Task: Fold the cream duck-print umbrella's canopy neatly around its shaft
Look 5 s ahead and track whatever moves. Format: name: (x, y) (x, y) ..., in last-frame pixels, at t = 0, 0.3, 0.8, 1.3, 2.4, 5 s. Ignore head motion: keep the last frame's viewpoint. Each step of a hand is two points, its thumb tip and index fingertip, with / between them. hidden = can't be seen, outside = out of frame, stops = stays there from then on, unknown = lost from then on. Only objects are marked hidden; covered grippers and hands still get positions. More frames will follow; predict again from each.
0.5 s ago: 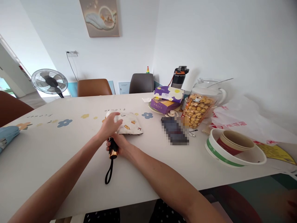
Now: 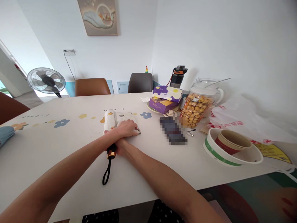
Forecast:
left hand: (137, 132)/(137, 131) (136, 126)/(135, 130) (110, 113)/(118, 109) (87, 126)/(91, 123) (90, 127)/(95, 124) (128, 111)/(128, 114)

